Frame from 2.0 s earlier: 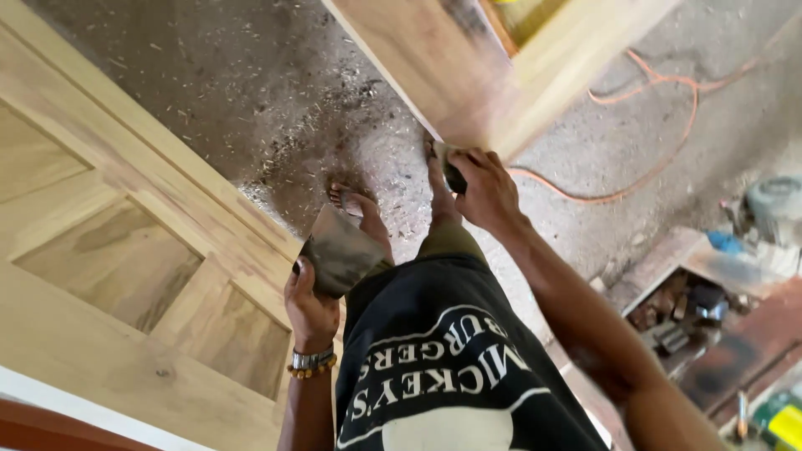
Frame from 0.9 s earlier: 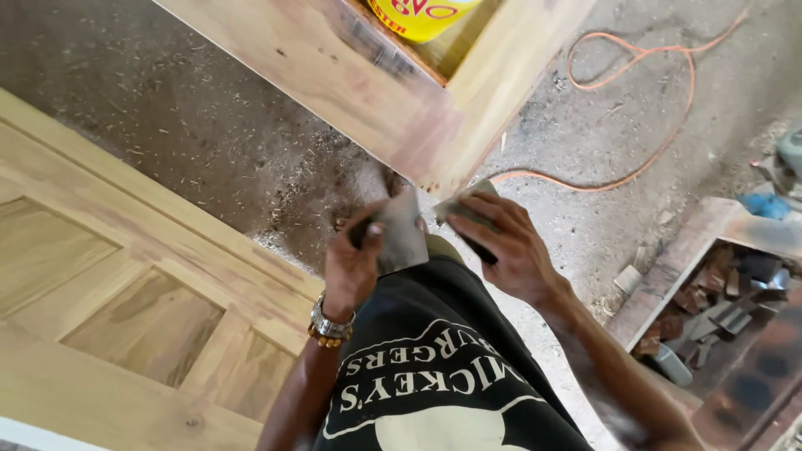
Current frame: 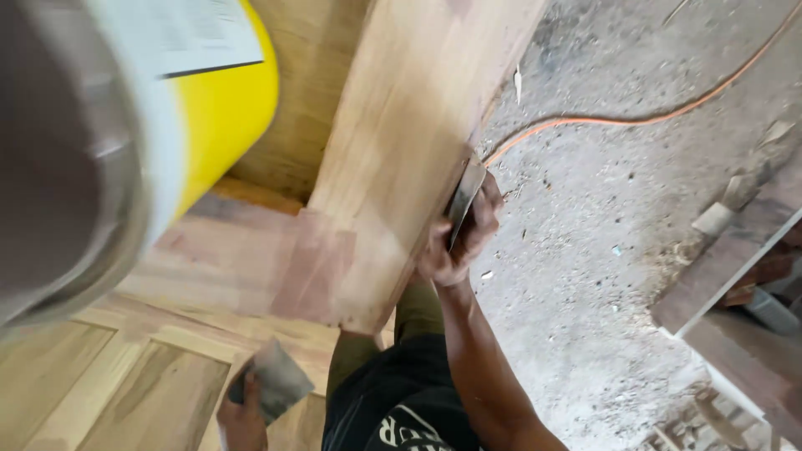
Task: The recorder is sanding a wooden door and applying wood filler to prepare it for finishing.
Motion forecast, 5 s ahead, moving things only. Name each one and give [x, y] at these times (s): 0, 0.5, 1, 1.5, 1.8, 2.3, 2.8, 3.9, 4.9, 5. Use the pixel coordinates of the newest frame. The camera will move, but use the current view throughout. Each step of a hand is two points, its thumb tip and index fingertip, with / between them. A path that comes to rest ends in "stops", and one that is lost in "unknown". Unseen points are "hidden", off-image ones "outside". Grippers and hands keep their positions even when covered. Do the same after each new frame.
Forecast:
wide metal putty scraper with black grip: [272, 382] [286, 377] [303, 373] [284, 394] [292, 402] [314, 425] outside outside outside outside
metal putty scraper with black grip: [465, 198] [464, 215] [505, 206] [476, 187] [521, 198] outside outside outside outside outside
left hand: [253, 376]/[253, 364] [270, 365]/[272, 358] [287, 366]/[291, 362] [271, 381]/[273, 381] [264, 408]/[259, 396] outside/[288, 387] outside outside outside outside
right hand: [443, 216]/[485, 180] [453, 231]/[463, 190] [445, 242]/[461, 198] [453, 198]/[481, 171] [512, 213]/[522, 182] outside outside outside outside outside

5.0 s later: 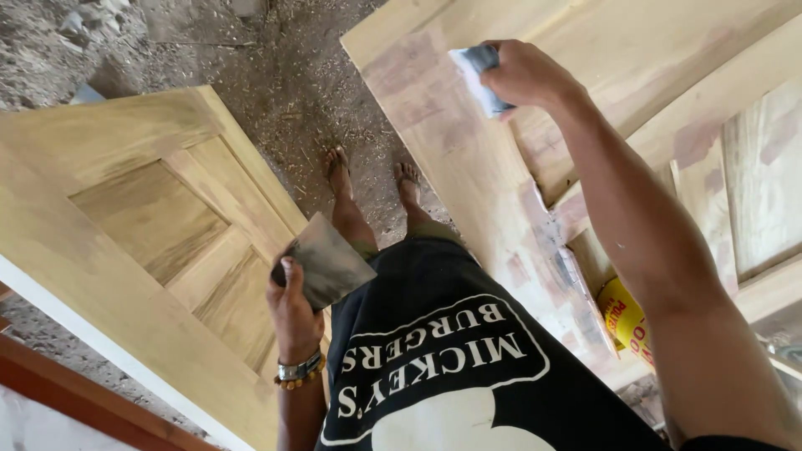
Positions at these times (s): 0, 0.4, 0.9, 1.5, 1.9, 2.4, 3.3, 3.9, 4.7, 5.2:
wide metal putty scraper with black grip: [325, 263] [253, 210] [323, 181] [505, 355] [490, 230] [542, 357] [568, 336] [566, 384] hidden hidden
metal putty scraper with black grip: [481, 80] [436, 125] [478, 255] [506, 352] [496, 230] [545, 358] [573, 338] [569, 385] hidden hidden
yellow can of filler with stir stick: [625, 319] [625, 319] [625, 319] [625, 319] [625, 319] [625, 319] [625, 319] [625, 319] [797, 283] outside
left hand: [289, 260]/[301, 246] [210, 196]/[227, 183] [284, 181]/[302, 165] [490, 358]/[496, 350] [487, 226]/[490, 213] [500, 291]/[497, 274] [549, 229]/[541, 226] [662, 335]/[691, 300] [717, 289]/outside [738, 266]/[798, 215]
right hand: [487, 80]/[473, 61] [425, 150]/[426, 105] [478, 268]/[483, 250] [478, 371]/[490, 372] [517, 420]/[503, 411] [546, 361]/[544, 352] [578, 339]/[574, 335] [566, 392]/[565, 387] [759, 314]/[754, 290] [692, 327]/[682, 315]

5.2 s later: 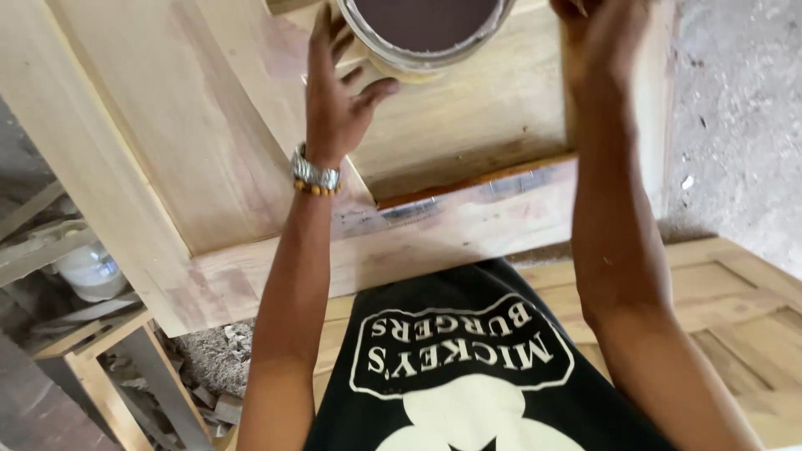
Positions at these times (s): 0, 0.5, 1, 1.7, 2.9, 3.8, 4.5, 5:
wide metal putty scraper with black grip: hidden [562, 252] [553, 275] [550, 268] [536, 262] [503, 254] [477, 226] [478, 214]
metal putty scraper with black grip: hidden [564, 250] [555, 274] [553, 266] [540, 261] [507, 252] [481, 224] [482, 212]
yellow can of filler with stir stick: [420, 25] [425, 91] stops
left hand: [402, 82]/[331, 9] [465, 199]/[468, 182] [459, 197]/[465, 186] [455, 203]/[453, 196] [465, 197]/[469, 186] [448, 204]/[460, 185] [445, 200]/[459, 184] [442, 199]/[460, 186]
right hand: [551, 81]/[546, 67] [553, 265]/[559, 250] [548, 283]/[552, 274] [544, 277]/[545, 269] [536, 270]/[539, 256] [509, 257]/[509, 243] [487, 220]/[480, 215] [487, 206]/[479, 208]

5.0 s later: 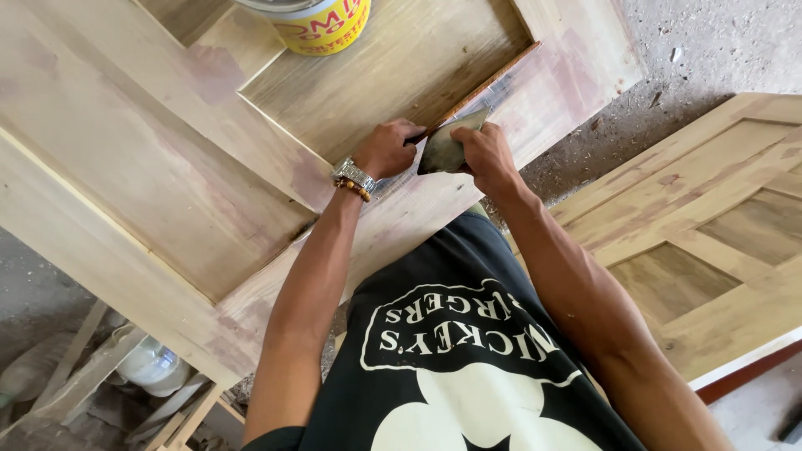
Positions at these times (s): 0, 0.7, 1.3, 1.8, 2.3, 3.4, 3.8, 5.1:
wide metal putty scraper with black grip: [449, 145] [449, 145] [447, 142] [443, 145] [451, 147] [446, 142] [435, 139] [681, 115]
metal putty scraper with black grip: [451, 142] [452, 141] [448, 140] [444, 143] [453, 144] [448, 140] [436, 136] [681, 115]
reddish-brown wooden strip: [461, 105] [461, 105] [461, 105] [461, 105] [461, 105] [447, 117] [447, 107] [574, 105]
left hand: [409, 148]/[422, 130] [409, 146]/[424, 128] [410, 146]/[426, 128] [409, 147]/[427, 130] [384, 156]/[388, 139] [371, 178]/[379, 164] [373, 177]/[377, 164] [490, 162]/[498, 153]
right hand: [453, 133]/[447, 140] [454, 130]/[454, 129] [451, 130]/[452, 133] [449, 133]/[450, 133] [451, 136]/[451, 136] [450, 125]/[456, 126] [440, 130]/[437, 128] [707, 35]/[669, 71]

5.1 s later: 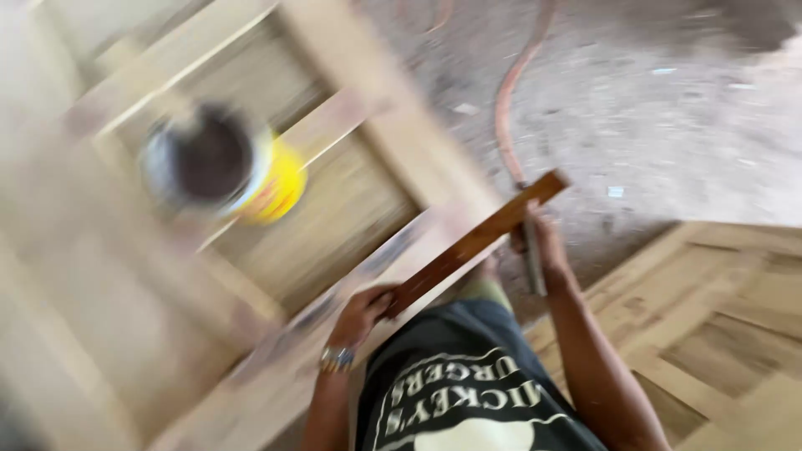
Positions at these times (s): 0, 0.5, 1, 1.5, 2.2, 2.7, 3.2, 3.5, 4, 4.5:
wide metal putty scraper with black grip: [534, 257] outside outside [636, 199] [477, 86] outside outside outside [272, 51] [258, 66]
metal putty scraper with black grip: [534, 257] outside outside [636, 199] [477, 86] outside outside outside [272, 51] [258, 66]
reddish-brown wooden strip: [474, 244] [771, 178] outside hidden hidden hidden hidden hidden hidden hidden
round metal can lid with red smears: hidden hidden hidden hidden outside outside [188, 1] [113, 16] [272, 178] [246, 162]
left hand: [390, 294]/[401, 285] [496, 231]/[500, 210] [518, 241]/[527, 229] [428, 213]/[429, 203] [513, 159]/[497, 146] [423, 127]/[412, 132] [392, 72]/[386, 78] [349, 40]/[346, 49] [327, 194]/[311, 205] [250, 203]/[230, 220]
right hand: [535, 201]/[518, 224] outside outside [648, 170]/[618, 180] [431, 76]/[423, 92] outside outside outside [211, 82]/[222, 85] [186, 79]/[206, 82]

